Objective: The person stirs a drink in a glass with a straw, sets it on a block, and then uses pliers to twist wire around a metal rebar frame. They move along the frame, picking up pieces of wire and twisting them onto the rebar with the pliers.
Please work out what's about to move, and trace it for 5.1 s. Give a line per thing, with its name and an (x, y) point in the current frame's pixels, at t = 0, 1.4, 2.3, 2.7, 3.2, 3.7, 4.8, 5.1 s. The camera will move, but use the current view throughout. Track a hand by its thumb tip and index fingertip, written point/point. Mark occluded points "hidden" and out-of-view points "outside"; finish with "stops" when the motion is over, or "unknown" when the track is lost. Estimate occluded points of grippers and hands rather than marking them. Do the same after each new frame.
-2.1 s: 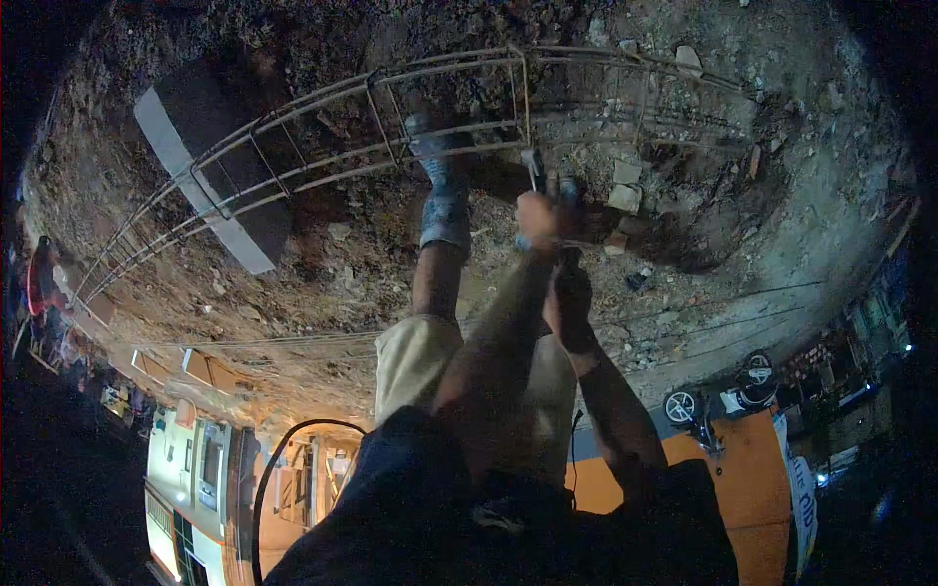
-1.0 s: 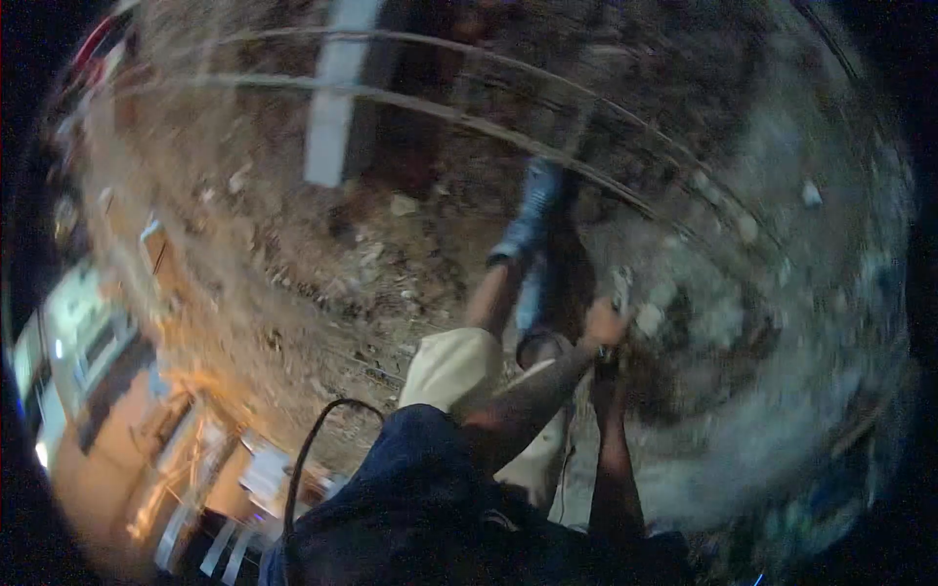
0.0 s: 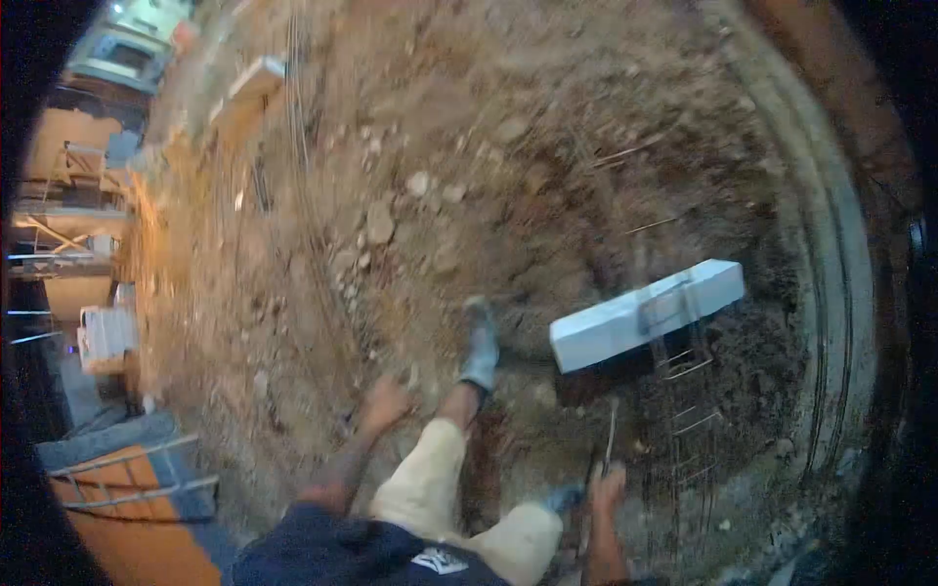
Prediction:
long metal pliers: (610, 442) (342, 179) (352, 90) (352, 72) (352, 112) (348, 123) (494, 333) (538, 419)
thin tie wire: hidden hidden hidden hidden (399, 88) (452, 78) (625, 332) (564, 423)
thin tie wire: hidden hidden (454, 42) (366, 76) hidden hidden hidden hidden
left hand: (407, 395)/(400, 383) (347, 184)/(349, 186) (360, 98)/(361, 97) (365, 72)/(366, 78) (362, 116)/(363, 126) (356, 120)/(357, 130) (503, 345)/(494, 347) (546, 431)/(536, 429)
right hand: (598, 460)/(607, 460) (439, 62)/(451, 62) (446, 48)/(453, 51) (371, 71)/(376, 77) (402, 75)/(399, 71) (450, 79)/(452, 78) (622, 339)/(630, 339) (567, 430)/(562, 410)

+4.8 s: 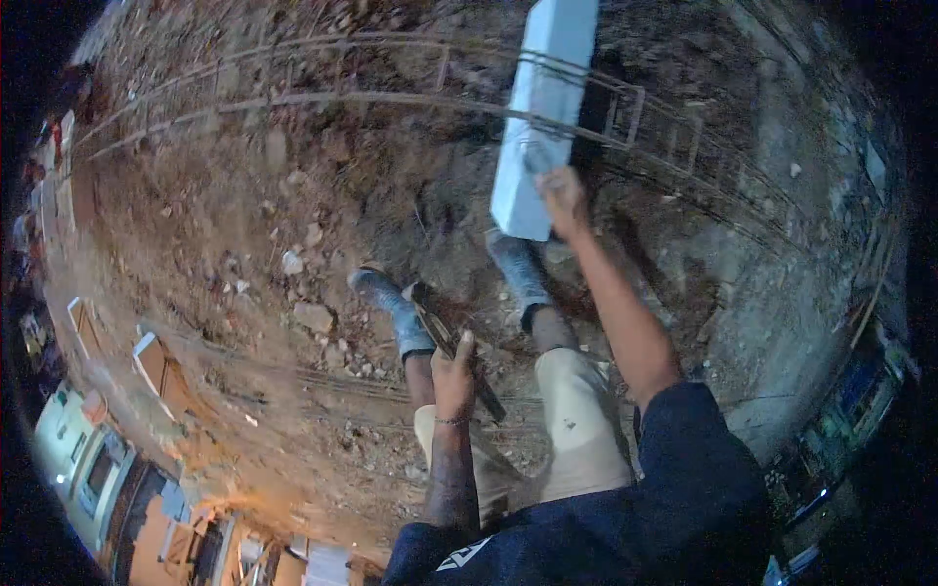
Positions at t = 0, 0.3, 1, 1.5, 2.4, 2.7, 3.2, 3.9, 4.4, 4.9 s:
long metal pliers: (446, 343) (544, 363) (695, 388) (697, 291) (683, 220) stops
thin tie wire: (539, 176) (583, 348) (697, 386) (782, 303) (773, 265) (767, 268) (770, 270) (803, 277) (810, 290) (816, 309)
left hand: (463, 340)/(462, 342) (576, 366)/(569, 366) (714, 406)/(703, 407) (717, 293)/(706, 294) (778, 286)/(777, 257) (764, 294)/(771, 264) (766, 280)/(765, 271) (754, 292)/(750, 278) (773, 312)/(769, 299) (803, 299)/(800, 292)
right hand: (545, 186)/(552, 174) (589, 358)/(569, 334) (713, 386)/(684, 372) (788, 298)/(780, 296) (765, 264)/(769, 257) (763, 267)/(767, 256) (774, 274)/(777, 268) (807, 283)/(807, 268) (812, 293)/(809, 287) (815, 311)/(819, 310)

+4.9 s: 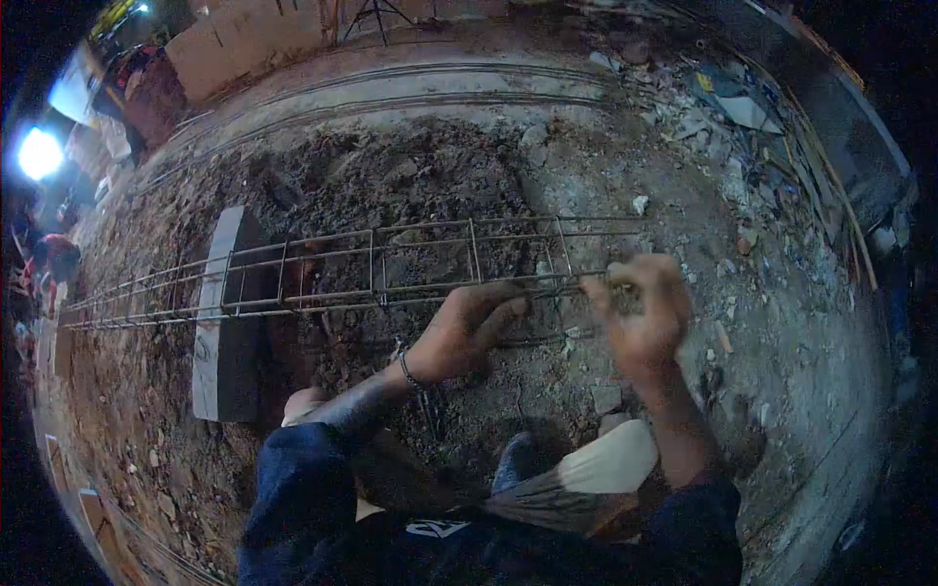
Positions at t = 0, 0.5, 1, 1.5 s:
thin tie wire: (579, 286) (528, 375) (551, 340) (585, 227)
left hand: (522, 305)/(523, 303) (479, 377)/(499, 356) (514, 364)/(536, 346) (583, 224)/(584, 223)
right hand: (584, 290)/(599, 276) (551, 375)/(561, 380) (568, 356)/(576, 352) (607, 250)/(584, 241)

